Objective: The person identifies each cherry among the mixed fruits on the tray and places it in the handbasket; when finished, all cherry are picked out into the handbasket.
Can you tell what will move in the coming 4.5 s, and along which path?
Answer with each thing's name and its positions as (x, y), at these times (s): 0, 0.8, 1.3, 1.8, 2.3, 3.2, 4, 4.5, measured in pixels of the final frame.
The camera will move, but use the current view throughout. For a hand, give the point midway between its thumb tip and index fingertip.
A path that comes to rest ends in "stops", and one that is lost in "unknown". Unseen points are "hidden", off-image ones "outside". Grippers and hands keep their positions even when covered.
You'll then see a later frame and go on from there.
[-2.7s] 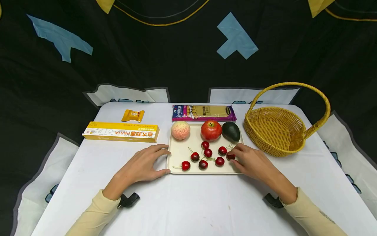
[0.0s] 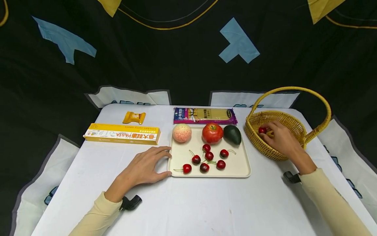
right hand: (256, 132) (254, 131) (254, 130) (256, 125) (243, 133) (222, 152) (220, 157) (224, 152)

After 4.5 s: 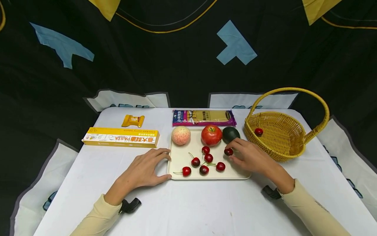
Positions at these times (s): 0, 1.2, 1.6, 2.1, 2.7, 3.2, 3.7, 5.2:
dark red cherry: (229, 151) (264, 130) (266, 129) stops
right hand: (223, 154) (257, 131) (260, 130) (261, 131) (259, 129) (255, 128) (243, 137) (215, 171)

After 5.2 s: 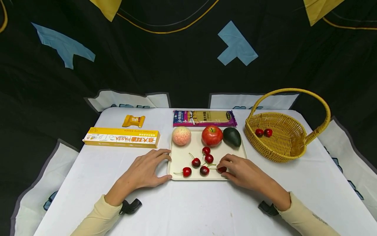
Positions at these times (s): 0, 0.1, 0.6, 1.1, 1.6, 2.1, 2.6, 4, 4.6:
red cherry: (221, 168) (222, 168) (230, 157) (241, 146) (255, 138) (266, 135) (272, 132) (275, 131) (273, 129)
right hand: (215, 172) (216, 171) (223, 161) (234, 149) (248, 140) (260, 136) (265, 133) (268, 130) (267, 128)

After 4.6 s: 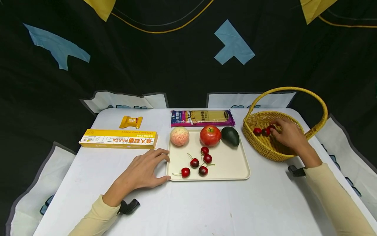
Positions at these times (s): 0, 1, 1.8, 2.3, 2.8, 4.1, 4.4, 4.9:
dark red cherry: (203, 171) (203, 171) (203, 171) (203, 171) (205, 172) (227, 154) (236, 146) (249, 139)
right hand: (265, 127) (238, 139) (206, 167) (198, 171) (200, 174) (221, 156) (231, 148) (243, 141)

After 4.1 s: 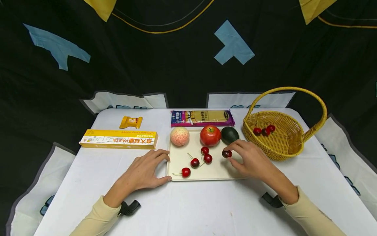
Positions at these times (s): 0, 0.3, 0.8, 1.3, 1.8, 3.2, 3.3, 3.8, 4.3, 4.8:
dark red cherry: (227, 153) (236, 146) (249, 139) (259, 134) (263, 133) (262, 136) stops
right hand: (222, 156) (231, 148) (243, 141) (254, 136) (256, 133) (255, 135) (255, 134) (249, 127) (234, 134) (218, 147)

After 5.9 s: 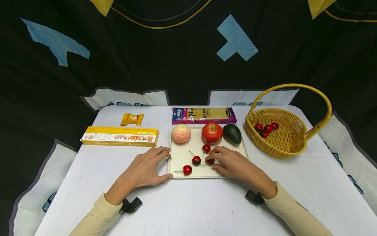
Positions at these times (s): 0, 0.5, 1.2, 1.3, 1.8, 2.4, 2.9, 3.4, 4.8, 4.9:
red cherry: (210, 160) (213, 158) (231, 144) (235, 142) (249, 135) (262, 130) (269, 130) (272, 132) stops
right hand: (205, 164) (208, 162) (225, 146) (228, 145) (242, 138) (255, 131) (262, 130) stops

